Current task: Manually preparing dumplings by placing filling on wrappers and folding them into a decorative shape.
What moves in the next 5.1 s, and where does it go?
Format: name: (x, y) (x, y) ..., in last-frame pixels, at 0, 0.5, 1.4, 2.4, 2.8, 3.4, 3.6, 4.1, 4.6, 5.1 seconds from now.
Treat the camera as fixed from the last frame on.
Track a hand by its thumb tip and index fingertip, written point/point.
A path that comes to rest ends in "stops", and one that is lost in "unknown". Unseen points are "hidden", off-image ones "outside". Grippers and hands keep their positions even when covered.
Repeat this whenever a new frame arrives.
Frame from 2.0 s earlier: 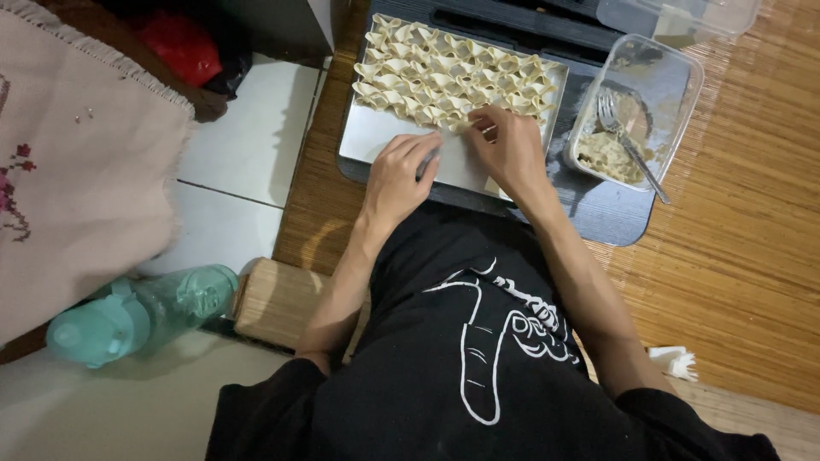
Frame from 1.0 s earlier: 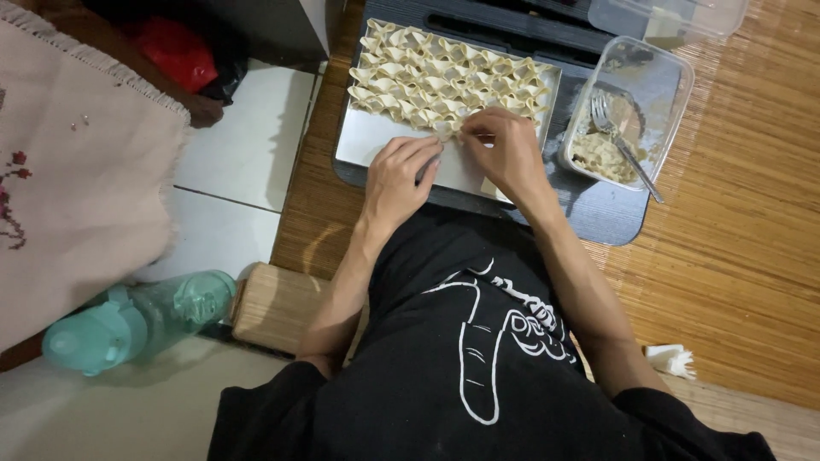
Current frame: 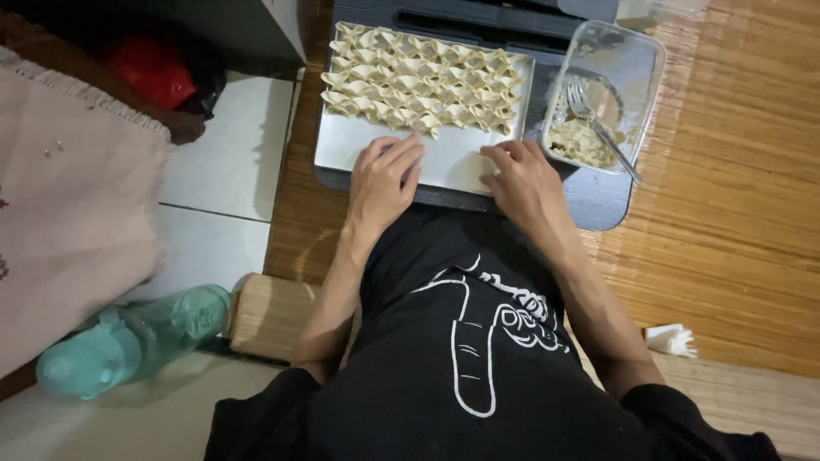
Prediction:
metal fork: (598, 129) (598, 129) (598, 129) (639, 109) (628, 139) (646, 140) (653, 139) (673, 136) (655, 133) (635, 146)
square dumpling wrapper: (487, 172) (485, 174) (483, 128) (530, 141) (530, 149) (531, 149) (533, 149) (527, 147) (540, 135) (557, 138)
left hand: (420, 163)/(424, 151) (420, 162)/(424, 151) (467, 132)/(491, 122) (528, 153)/(530, 118) (532, 164)/(531, 121) (536, 169)/(536, 125) (541, 171)/(539, 125) (533, 166)/(530, 121) (524, 138)/(542, 106) (540, 144)/(560, 101)
right hand: (488, 177)/(483, 154) (484, 184)/(489, 160) (542, 180)/(559, 155) (679, 112)/(662, 112) (668, 129)/(646, 132) (694, 125)/(662, 137) (709, 122)/(675, 131) (731, 126)/(695, 134) (723, 147)/(690, 143) (698, 153)/(678, 160)

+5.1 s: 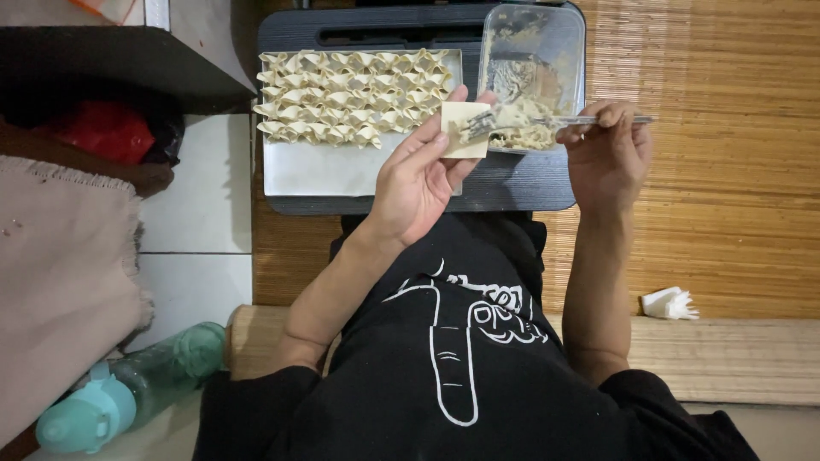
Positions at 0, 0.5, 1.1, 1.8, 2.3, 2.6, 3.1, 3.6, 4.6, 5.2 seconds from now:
metal fork: (551, 122) (545, 126) (586, 99) (469, 117) stops
square dumpling wrapper: (464, 129) (469, 131) (430, 110) (454, 139) (451, 153) (450, 165) (445, 177) (451, 177) (459, 175) (466, 175)
left hand: (450, 138)/(464, 91) (456, 141)/(470, 90) (428, 143)/(411, 65) (461, 166)/(451, 97) (455, 170)/(445, 116) (456, 179)/(435, 125) (457, 188)/(417, 127) (462, 189)/(426, 127) (465, 182)/(407, 115) (464, 177)/(429, 131)
right hand: (622, 116)/(603, 127) (605, 125)/(596, 129) (627, 107)/(612, 107) (495, 169)/(509, 141) (459, 165)/(473, 161) (457, 176)/(475, 168) (452, 184)/(471, 179) (458, 181)/(477, 177) (473, 179)/(485, 165) (465, 185)/(479, 164)

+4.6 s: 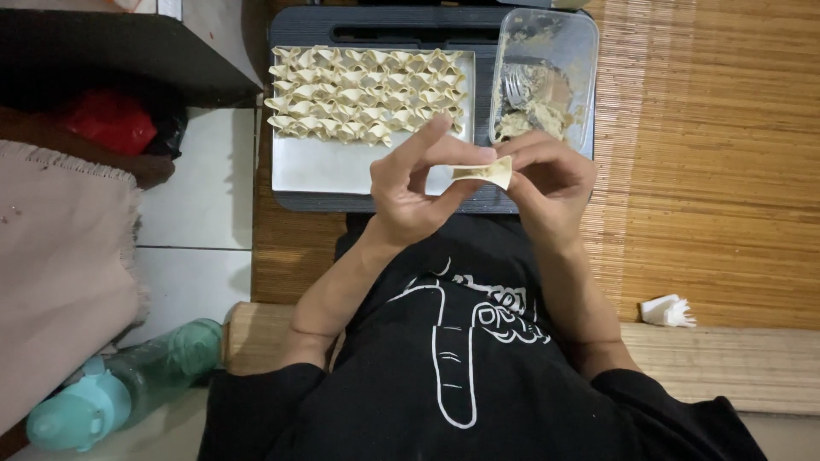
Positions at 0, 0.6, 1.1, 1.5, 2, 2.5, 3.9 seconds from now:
square dumpling wrapper: (486, 173) (494, 172) (507, 156) (499, 144) (493, 144) (496, 144) (507, 166)
left hand: (493, 179)/(444, 109) (494, 174)/(469, 125) (501, 185)/(490, 139) (505, 180)/(469, 120) (488, 169)/(466, 127) (438, 154)/(461, 108) (492, 173)/(500, 159)
right hand: (496, 178)/(508, 164) (489, 183)/(505, 163) (508, 143)/(538, 124) (501, 160)/(508, 146) (498, 158)/(503, 145) (509, 146)/(512, 135) (517, 170)/(518, 152)

